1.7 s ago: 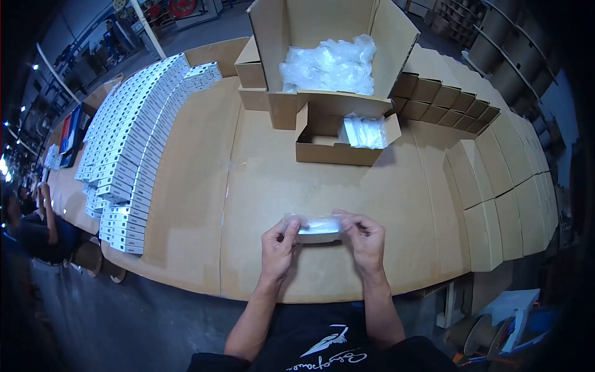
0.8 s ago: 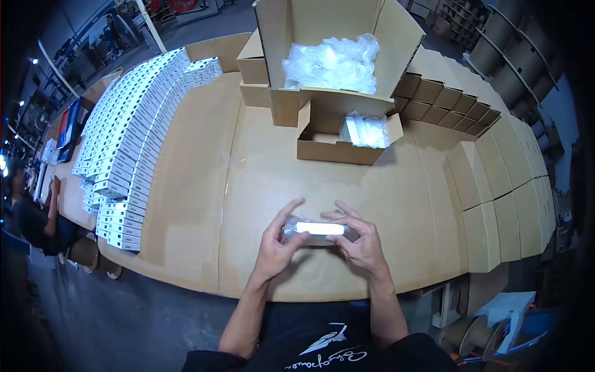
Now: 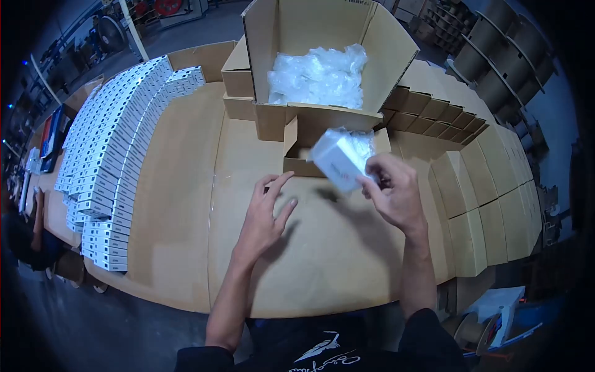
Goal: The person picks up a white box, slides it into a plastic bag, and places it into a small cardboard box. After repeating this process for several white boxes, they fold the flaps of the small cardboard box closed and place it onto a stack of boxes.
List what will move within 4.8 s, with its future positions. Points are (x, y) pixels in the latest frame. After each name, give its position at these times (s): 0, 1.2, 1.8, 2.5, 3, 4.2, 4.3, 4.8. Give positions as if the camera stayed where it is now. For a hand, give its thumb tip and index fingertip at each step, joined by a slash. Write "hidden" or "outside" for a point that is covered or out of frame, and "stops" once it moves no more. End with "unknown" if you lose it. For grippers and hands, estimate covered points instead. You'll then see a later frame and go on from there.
white box in plastic bag: (339, 160) (329, 145) stops
white box with logo: hidden hidden hidden (173, 88) (177, 118) (349, 51) (341, 49) (319, 148)
clear plastic bag: hidden hidden hidden hidden hidden (324, 59) (327, 65) (292, 175)
left hand: (295, 201)/(291, 174) (296, 189)/(281, 151) (198, 130)/(187, 113) (175, 90)/(174, 80) (179, 133)/(171, 127) (315, 62)/(313, 55) (318, 53)/(312, 48) (259, 157)/(264, 161)
right hand: (361, 179)/(368, 171) (333, 151)/(338, 152) (219, 123)/(212, 95) (222, 103)/(212, 84) (221, 107)/(213, 80) (329, 62)/(337, 54) (329, 62)/(333, 58) (319, 156)/(317, 168)

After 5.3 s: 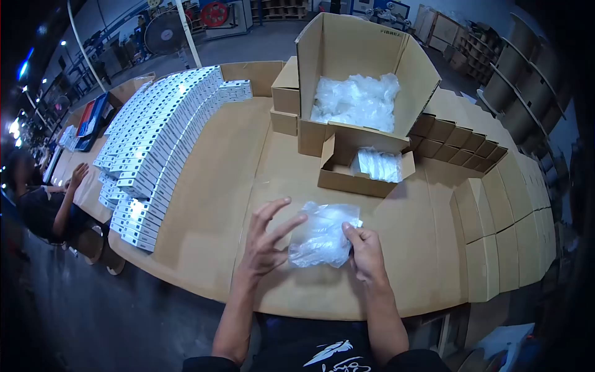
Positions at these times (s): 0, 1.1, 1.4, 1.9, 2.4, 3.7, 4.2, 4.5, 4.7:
white box with logo: (339, 232) (354, 226) (352, 233) (365, 235) (360, 230) (340, 210) (351, 198) (358, 208) (354, 212)
clear plastic bag: (322, 234) (329, 234) (329, 240) (331, 233) (325, 243) (334, 253) (332, 248) stops
left hand: (301, 240)/(303, 219) (321, 243)/(321, 232) (324, 239)/(318, 231) (319, 235)/(306, 210) (329, 250)/(324, 233) (337, 252)/(331, 231) (336, 254)/(330, 238) (335, 251)/(329, 234) (338, 251)/(332, 231)
right hand: (344, 224)/(339, 243) (340, 244)/(341, 239) (341, 253)/(343, 248) (351, 245)/(351, 248) (348, 248)/(348, 246) (364, 222)/(342, 205) (381, 212)/(358, 188) (388, 214)/(362, 202) (384, 212)/(360, 206)

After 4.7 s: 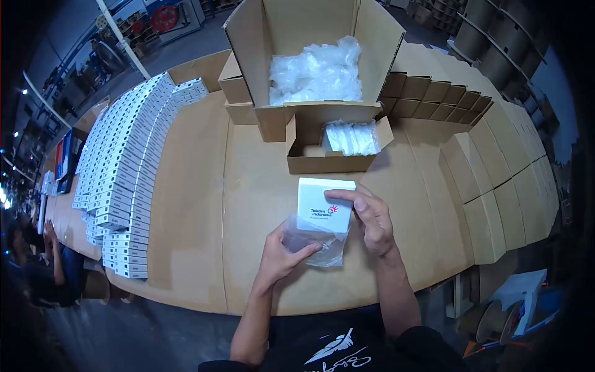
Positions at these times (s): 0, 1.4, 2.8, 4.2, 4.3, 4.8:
white box with logo: (324, 206) (299, 214) (297, 223) (317, 227) stops
clear plastic bag: (316, 242) (308, 249) (306, 251) (317, 225) (319, 227) (317, 230)
left hand: (321, 245)/(311, 224) (275, 223)/(291, 214) (268, 224)/(287, 216) (292, 221)/(302, 219) (294, 221)/(304, 221) (301, 228)/(296, 208)
right hand: (359, 201)/(332, 196) (327, 230)/(326, 226) (328, 238)/(329, 233) (332, 244)/(330, 233) (327, 245)/(322, 230) (328, 240)/(327, 226)

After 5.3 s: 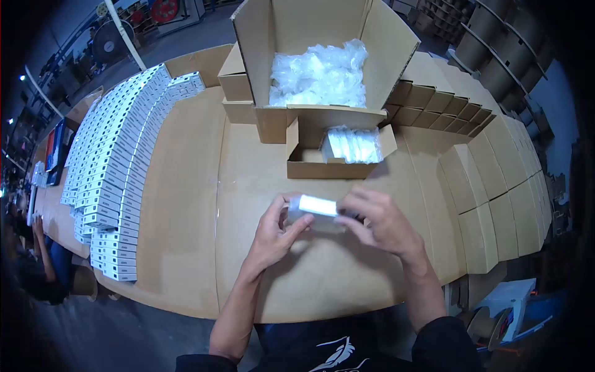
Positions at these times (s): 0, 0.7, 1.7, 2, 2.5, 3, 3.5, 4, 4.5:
white box with logo: (316, 210) (328, 135) (325, 143) stops
clear plastic bag: (314, 212) (328, 135) (325, 143) stops
white box with logo: hidden hidden hidden (171, 92) (176, 93) (201, 117) (353, 39) (352, 38) (356, 175)
clear plastic bag: hidden hidden hidden hidden hidden hidden (297, 62) (316, 54) (320, 202)
left hand: (308, 217)/(304, 200) (307, 192)/(290, 157) (186, 136)/(178, 119) (181, 103)/(175, 88) (178, 98)/(179, 93) (207, 153)/(192, 146) (298, 69)/(303, 61) (308, 40)/(308, 46) (321, 198)/(315, 197)
right hand: (340, 222)/(342, 210) (333, 155)/(337, 146) (204, 138)/(198, 117) (186, 105)/(183, 93) (188, 97)/(186, 78) (204, 123)/(196, 120) (346, 57)/(338, 47) (329, 57)/(336, 44) (338, 208)/(350, 208)

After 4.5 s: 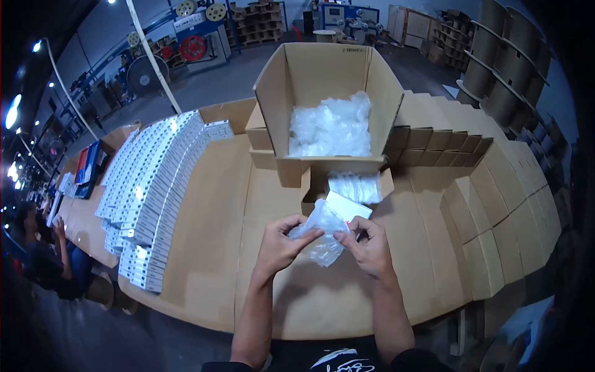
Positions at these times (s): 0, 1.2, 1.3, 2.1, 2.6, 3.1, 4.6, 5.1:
white box with logo: (347, 212) (345, 268) (339, 269) (338, 265) (344, 271) (349, 263) (322, 249) (324, 249)
clear plastic bag: (320, 232) (320, 286) (318, 286) (320, 282) (315, 272) (322, 267) (328, 284) (325, 283)
left hand: (319, 229)/(316, 229) (304, 276)/(302, 277) (300, 275)/(299, 273) (315, 273)/(310, 269) (290, 246)/(278, 231) (310, 266)/(311, 267) (335, 282)/(325, 261) (331, 281)/(322, 261)
right hand: (333, 237)/(344, 238) (330, 293)/(336, 276) (327, 290)/(331, 283) (327, 282)/(332, 278) (337, 282)/(337, 282) (336, 271)/(334, 276) (342, 253)/(331, 249) (344, 249)/(329, 242)

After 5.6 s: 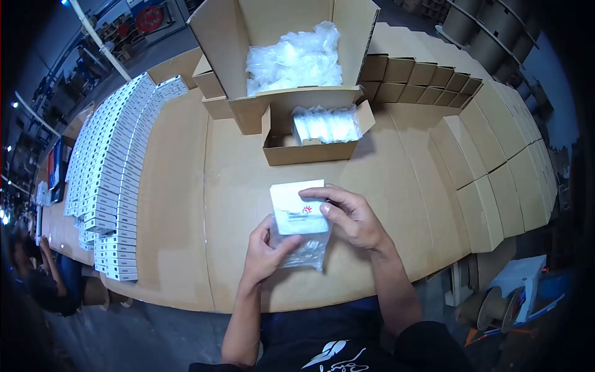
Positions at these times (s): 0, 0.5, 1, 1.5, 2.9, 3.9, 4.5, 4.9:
white box with logo: (299, 207) (294, 208) (303, 218) (303, 219) (290, 204) (294, 127) hidden hidden
clear plastic bag: (302, 242) (299, 234) (303, 219) (305, 222) (289, 207) (294, 127) hidden hidden
left hand: (300, 236)/(293, 216) (262, 216)/(280, 206) (271, 216)/(275, 190) (294, 223)/(288, 198) (289, 213)/(287, 198) (280, 186)/(264, 147) (168, 131)/(162, 118) (167, 92)/(162, 79)
right hand: (321, 207)/(303, 196) (324, 214)/(322, 203) (332, 217)/(331, 208) (320, 227)/(318, 213) (314, 211)/(311, 200) (295, 138)/(297, 133) (195, 110)/(201, 97) (172, 98)/(174, 86)

